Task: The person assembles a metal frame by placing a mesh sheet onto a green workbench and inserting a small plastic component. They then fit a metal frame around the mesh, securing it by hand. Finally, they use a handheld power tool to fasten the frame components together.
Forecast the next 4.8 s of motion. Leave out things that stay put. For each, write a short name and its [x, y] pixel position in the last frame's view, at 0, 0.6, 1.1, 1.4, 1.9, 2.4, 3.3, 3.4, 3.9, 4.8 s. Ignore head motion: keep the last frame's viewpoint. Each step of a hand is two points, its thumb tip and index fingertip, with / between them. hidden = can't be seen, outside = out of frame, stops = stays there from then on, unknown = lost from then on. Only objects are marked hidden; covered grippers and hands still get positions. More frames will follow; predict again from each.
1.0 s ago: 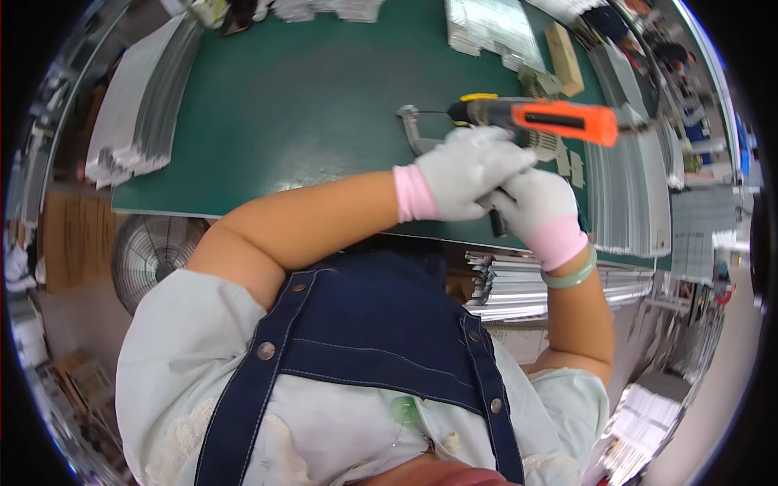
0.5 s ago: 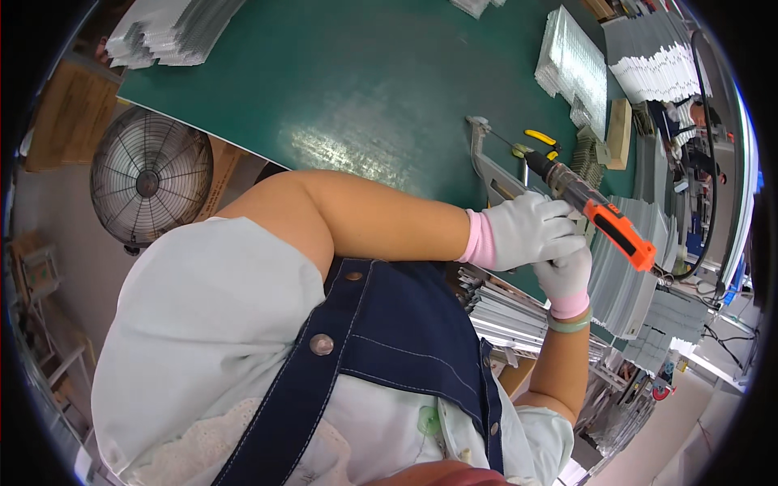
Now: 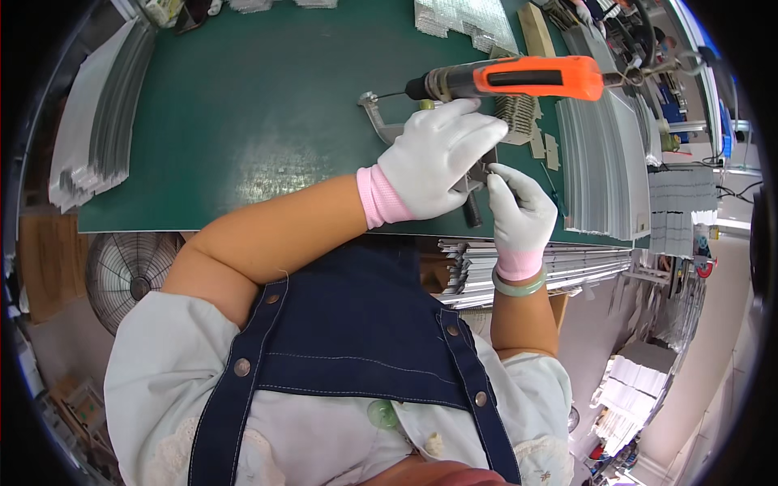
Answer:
gray square metal frame piece: [479, 168] [478, 167] [463, 121] [465, 156] [469, 168] [470, 166] [469, 163] [469, 163] [469, 158] [411, 146]
left hand: [467, 180]/[500, 128] [464, 178]/[504, 128] [457, 140]/[491, 67] [456, 169]/[498, 110] [460, 177]/[499, 127] [460, 173]/[501, 125] [460, 175]/[499, 125] [457, 175]/[497, 125] [465, 171]/[503, 118] [405, 202]/[434, 73]
right hand: [489, 181]/[491, 169] [485, 196]/[486, 168] [502, 172]/[501, 138] [465, 160]/[458, 151] [473, 174]/[471, 161] [487, 173]/[485, 155] [483, 187]/[482, 165] [484, 185]/[480, 163] [488, 176]/[505, 142] [430, 44]/[424, 46]

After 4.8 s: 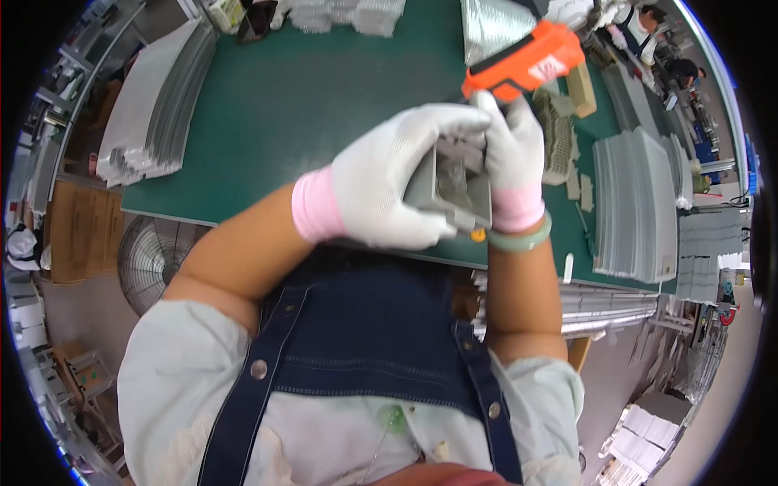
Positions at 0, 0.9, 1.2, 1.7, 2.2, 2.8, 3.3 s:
gray square metal frame piece: [455, 182] [472, 191] [476, 204] [475, 204] [473, 203] [476, 174] [488, 194]
left hand: [446, 231]/[478, 119] [458, 210]/[500, 152] [466, 218]/[506, 167] [469, 213]/[506, 165] [470, 213]/[505, 166] [475, 197]/[504, 141] [482, 203]/[519, 158]
right hand: [476, 90]/[471, 91] [488, 213]/[488, 208] [494, 225]/[486, 203] [491, 247]/[485, 215] [488, 242]/[478, 217] [511, 208]/[519, 187] [481, 195]/[486, 191]

